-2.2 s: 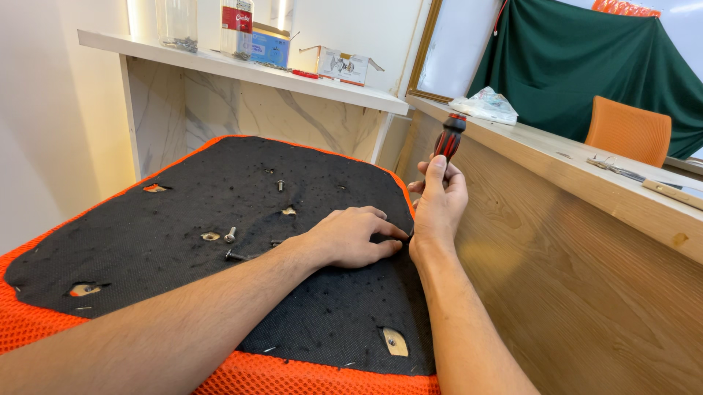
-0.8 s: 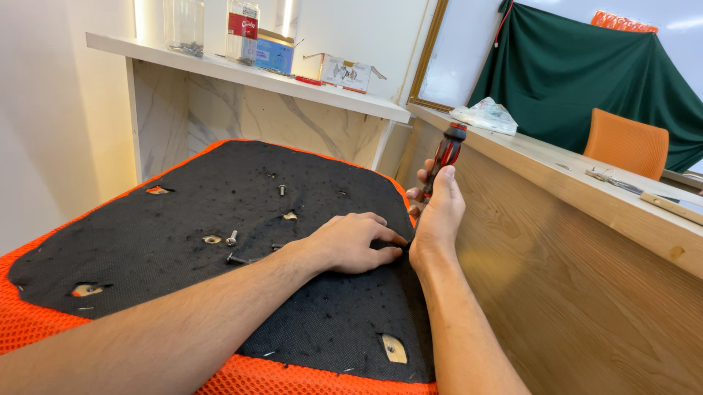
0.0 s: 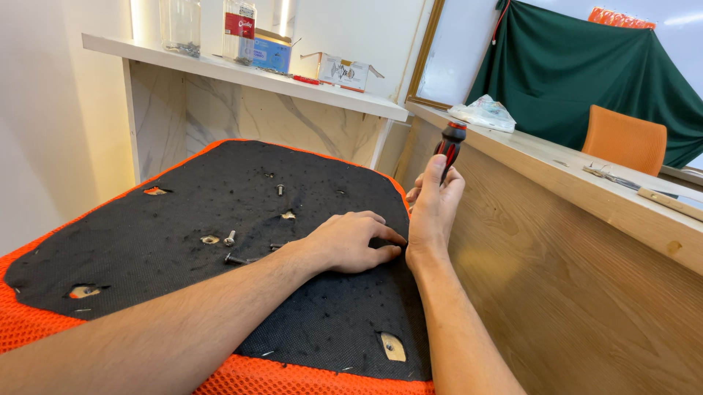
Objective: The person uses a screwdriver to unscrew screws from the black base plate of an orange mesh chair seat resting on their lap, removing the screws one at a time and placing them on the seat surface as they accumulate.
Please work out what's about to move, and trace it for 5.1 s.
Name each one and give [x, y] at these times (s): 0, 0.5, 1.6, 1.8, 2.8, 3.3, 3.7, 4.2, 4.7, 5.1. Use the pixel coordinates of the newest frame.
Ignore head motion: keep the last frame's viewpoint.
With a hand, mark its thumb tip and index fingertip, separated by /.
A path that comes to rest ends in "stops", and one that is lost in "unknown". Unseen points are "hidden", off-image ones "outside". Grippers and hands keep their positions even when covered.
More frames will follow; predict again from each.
left hand: [395, 254]/[401, 243] [397, 251]/[391, 207] [375, 238]/[371, 232] [371, 233]/[374, 230] [393, 230]/[382, 214] [390, 246]/[386, 233] [394, 251]/[398, 245] stops
right hand: [440, 159]/[431, 169] [438, 165]/[423, 166] [439, 166]/[421, 163] [434, 166]/[425, 167] [444, 165]/[421, 161] [435, 161]/[423, 163] [436, 159]/[426, 163] [435, 161]/[432, 165] [453, 162]/[432, 164] [446, 161]/[428, 160]

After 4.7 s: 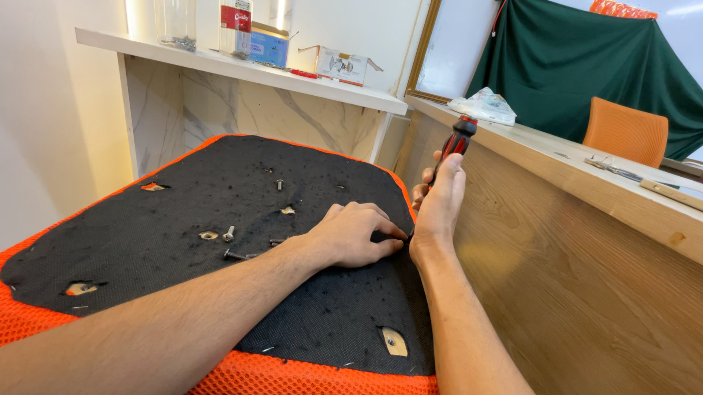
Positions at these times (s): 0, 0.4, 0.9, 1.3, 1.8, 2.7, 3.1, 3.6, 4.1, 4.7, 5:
red and black screwdriver: [449, 153] [450, 151] [461, 160] [440, 149] [442, 149] [449, 152] [443, 155] stops
right hand: [457, 157]/[435, 159] [449, 156]/[430, 155] [471, 161]/[441, 157] [446, 155]/[422, 153] [442, 155]/[421, 152] [455, 155]/[428, 157] [449, 163]/[426, 155] [434, 162]/[420, 160] [432, 160]/[430, 163] [443, 163]/[417, 163] [429, 162]/[425, 166]

